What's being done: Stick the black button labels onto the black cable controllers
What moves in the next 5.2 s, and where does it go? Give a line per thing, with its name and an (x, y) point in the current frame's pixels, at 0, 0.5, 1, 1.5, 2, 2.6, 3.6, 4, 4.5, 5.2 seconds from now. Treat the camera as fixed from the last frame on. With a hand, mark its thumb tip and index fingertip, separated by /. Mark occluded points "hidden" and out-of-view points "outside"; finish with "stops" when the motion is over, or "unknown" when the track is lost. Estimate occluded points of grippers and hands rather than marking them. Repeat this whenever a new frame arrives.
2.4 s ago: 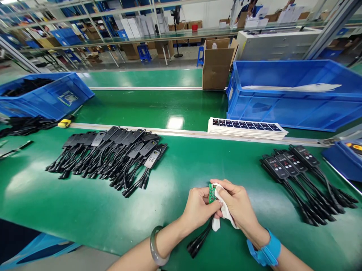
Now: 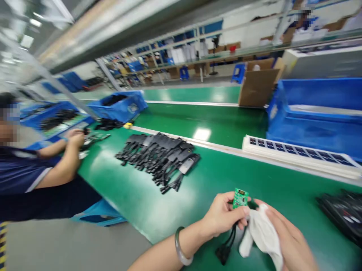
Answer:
green circuit board with black cables: (240, 200) (114, 142) (89, 137) (89, 137) (89, 137) (89, 137) (89, 137) (89, 137) (89, 137) hidden
white cloth: (262, 232) (251, 213) (241, 197) (217, 123) stops
white sheet of black button labels: (300, 152) (300, 152) (300, 152) (300, 152) (299, 150) (309, 154) outside outside outside outside
left hand: (254, 210)/(251, 204) (118, 141)/(115, 139) (163, 154)/(165, 147) (179, 160)/(179, 154) (234, 202)/(238, 192) (239, 201)/(235, 191) (206, 238)/(207, 240) (207, 229)/(209, 234) (207, 231)/(220, 235) (219, 235)/(215, 231)

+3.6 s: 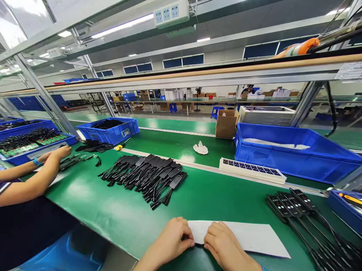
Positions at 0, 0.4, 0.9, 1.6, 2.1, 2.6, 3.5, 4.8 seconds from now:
white sheet of black button labels: (232, 236) (233, 243) (236, 243) (233, 239) (234, 237) (231, 231) (231, 231) (233, 227)
left hand: (193, 243)/(194, 245) (194, 234)/(196, 240) (194, 235)/(205, 238) (204, 240)/(201, 238) (219, 237)/(214, 238) (236, 247)/(227, 235) (236, 243)/(226, 235) (232, 236)/(230, 234)
right hand: (206, 242)/(207, 247) (211, 243)/(207, 252) (212, 240)/(208, 249) (224, 247)/(224, 252) (228, 238)/(225, 243) (236, 239)/(238, 247) (256, 244)/(254, 251) (263, 239)/(271, 252)

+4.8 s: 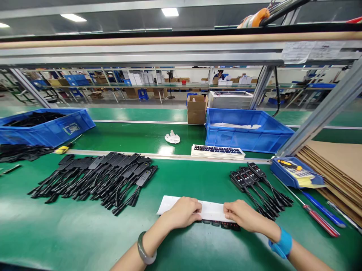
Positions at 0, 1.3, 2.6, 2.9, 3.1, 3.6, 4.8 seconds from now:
white sheet of black button labels: (201, 211) (202, 212) (204, 183) (191, 173) stops
black cable controller: (143, 178) (143, 178) (143, 178) (144, 176) (144, 177) (198, 192) (204, 202)
black button label: hidden (236, 227) hidden hidden (227, 178) (209, 191) (206, 202)
black button label: hidden hidden (222, 178) (207, 165) stops
black button label: hidden hidden (215, 180) (202, 168) stops
black button label: hidden hidden (207, 181) (197, 170) stops
left hand: (201, 218)/(199, 217) (176, 205)/(175, 204) (173, 187)/(169, 178) (146, 184)/(144, 173) (145, 184)/(142, 173) (205, 196)/(201, 192) (209, 213)/(209, 194)

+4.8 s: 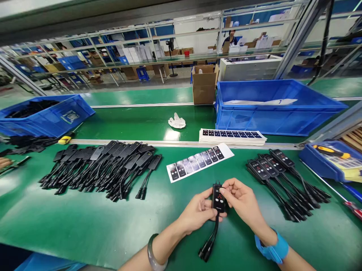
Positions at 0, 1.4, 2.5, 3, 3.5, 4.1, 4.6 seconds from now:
black cable controller: (217, 199) (213, 194) (263, 166) hidden hidden hidden hidden
black cable controller: (154, 162) (154, 162) (154, 162) (154, 162) (153, 163) (191, 182) (211, 194)
black button label: (219, 199) (213, 195) (263, 166) hidden hidden hidden hidden
black button label: (218, 153) (218, 153) (223, 159) (224, 161) (230, 164) (217, 184) (218, 194)
black button label: (213, 155) (213, 155) (216, 160) (217, 163) (214, 161) stops
left hand: (224, 213)/(223, 188) (214, 192)/(214, 188) (189, 180)/(197, 170) (189, 181)/(197, 172) (157, 167)/(155, 162) (197, 180)/(196, 182) (217, 210)/(214, 189)
right hand: (220, 188)/(223, 190) (217, 194)/(211, 178) (270, 162)/(261, 152) (225, 153)/(224, 156) (241, 166)/(241, 165) (230, 181)/(227, 182) (221, 183)/(222, 187)

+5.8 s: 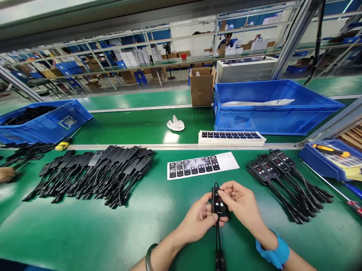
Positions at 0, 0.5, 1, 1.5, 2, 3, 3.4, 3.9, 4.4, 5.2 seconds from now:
black cable controller: (218, 202) (212, 197) (211, 195) (258, 169) hidden hidden hidden hidden hidden hidden
black cable controller: (143, 163) (143, 163) (143, 163) (143, 163) (143, 163) (143, 164) (168, 167) (190, 181) (215, 195) (219, 200)
black button label: (219, 203) (212, 197) (211, 195) (258, 168) hidden hidden hidden hidden hidden hidden
black button label: (215, 163) (215, 163) (215, 163) (215, 163) (215, 164) (221, 179) (221, 180) (216, 184) (221, 193) (219, 200)
left hand: (224, 215)/(223, 198) (209, 194)/(216, 191) (211, 193)/(212, 188) (196, 187)/(197, 176) (196, 186)/(192, 175) (144, 170)/(141, 168) (170, 169)/(169, 165) unknown
right hand: (218, 190)/(221, 188) (211, 206)/(210, 181) (214, 198)/(209, 178) (260, 173)/(255, 162) (227, 160)/(222, 157) (233, 179)/(231, 180) (233, 179)/(231, 182) (227, 179)/(227, 179) (229, 180)/(229, 183) (220, 189)/(222, 193)

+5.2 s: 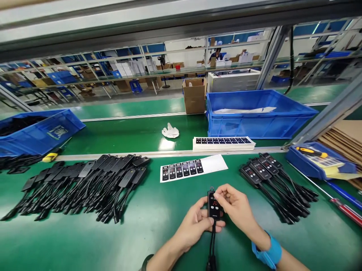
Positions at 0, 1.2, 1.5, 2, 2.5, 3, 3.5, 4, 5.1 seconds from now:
black cable controller: (214, 205) (209, 202) (206, 201) (213, 188) (249, 170) hidden hidden hidden hidden
black cable controller: hidden hidden (140, 162) (140, 162) (140, 162) (140, 162) (140, 162) (140, 162) (204, 195)
black button label: (214, 205) (209, 202) (206, 201) (213, 188) (249, 169) hidden hidden hidden hidden
black button label: (199, 166) (199, 166) (199, 166) (199, 166) (199, 166) (200, 173) (200, 171) (214, 166) (224, 194)
left hand: (219, 220)/(216, 200) (208, 205)/(211, 200) (208, 200)/(207, 196) (198, 195)/(202, 184) (186, 191)/(181, 178) (185, 192)/(181, 179) (185, 192)/(182, 180) (166, 177)/(164, 168) (209, 201)/(206, 195)
right hand: (214, 194)/(216, 198) (207, 209)/(207, 187) (210, 202)/(205, 184) (217, 196)/(212, 178) (247, 175)/(240, 163) (204, 165)/(203, 168) (202, 166)/(201, 166) (223, 168)/(223, 168) (231, 184)/(230, 187)

